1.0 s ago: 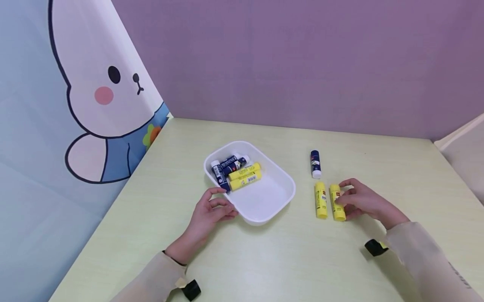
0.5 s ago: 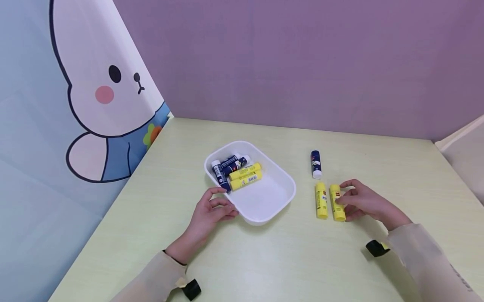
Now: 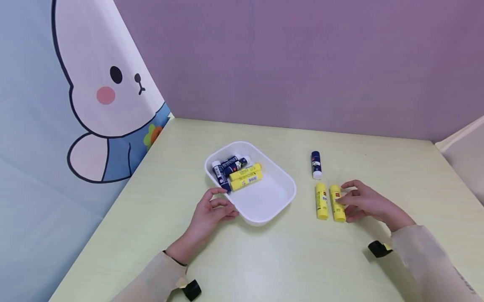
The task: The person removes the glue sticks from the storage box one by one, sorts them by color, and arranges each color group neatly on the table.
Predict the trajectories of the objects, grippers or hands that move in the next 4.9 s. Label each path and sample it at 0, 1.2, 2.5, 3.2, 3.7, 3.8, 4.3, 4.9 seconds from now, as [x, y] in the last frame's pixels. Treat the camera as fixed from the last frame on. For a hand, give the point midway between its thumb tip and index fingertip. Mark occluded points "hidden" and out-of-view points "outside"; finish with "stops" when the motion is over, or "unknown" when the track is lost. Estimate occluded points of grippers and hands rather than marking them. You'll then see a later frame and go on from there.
right hand: [337, 194] [334, 176] [284, 174] [264, 176] [251, 183] [250, 183] [248, 182] [245, 180]

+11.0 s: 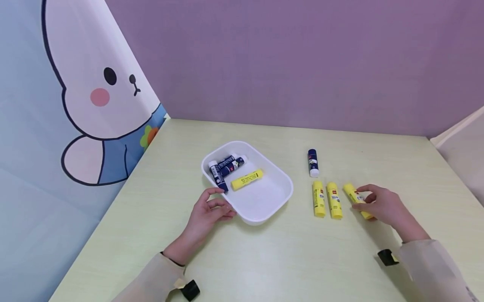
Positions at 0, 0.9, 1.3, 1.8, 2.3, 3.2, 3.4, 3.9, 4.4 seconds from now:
right hand: [355, 200] [347, 197] [348, 196] [352, 194] [354, 183] [327, 170] [319, 167] [302, 167] [289, 167]

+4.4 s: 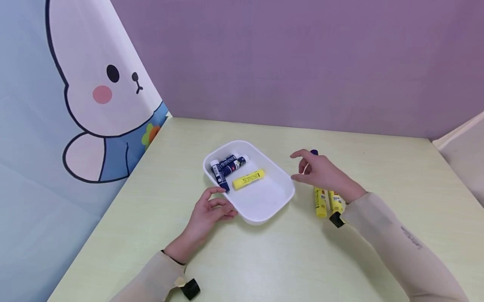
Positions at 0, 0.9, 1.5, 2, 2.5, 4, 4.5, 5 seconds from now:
yellow glue stick: [249, 179] [249, 179] [249, 179] [249, 179] [249, 179] [250, 181] [250, 175] [254, 168]
right hand: [291, 167] [262, 175] [251, 178] [247, 179] [245, 178] [247, 185] [244, 180] [245, 171]

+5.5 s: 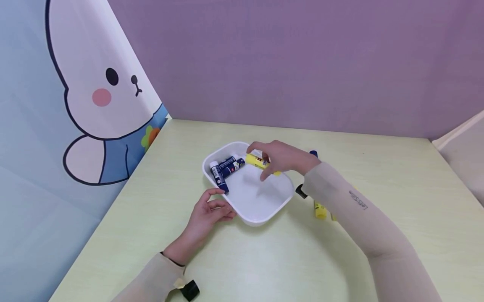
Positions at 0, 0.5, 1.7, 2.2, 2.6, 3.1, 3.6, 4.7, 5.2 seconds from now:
yellow glue stick: hidden [277, 157] [318, 163] [333, 168] [346, 172] [365, 177] [377, 188] [376, 206] [376, 207]

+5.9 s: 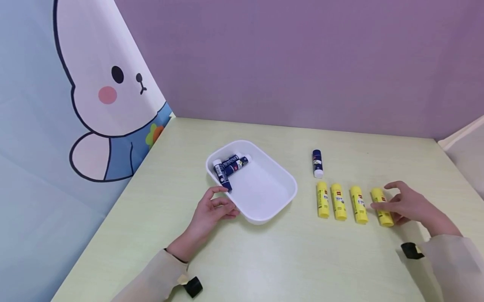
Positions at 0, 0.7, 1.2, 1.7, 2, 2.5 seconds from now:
right hand: [380, 197] [369, 186] [349, 182] [333, 179] [318, 175] [292, 171]

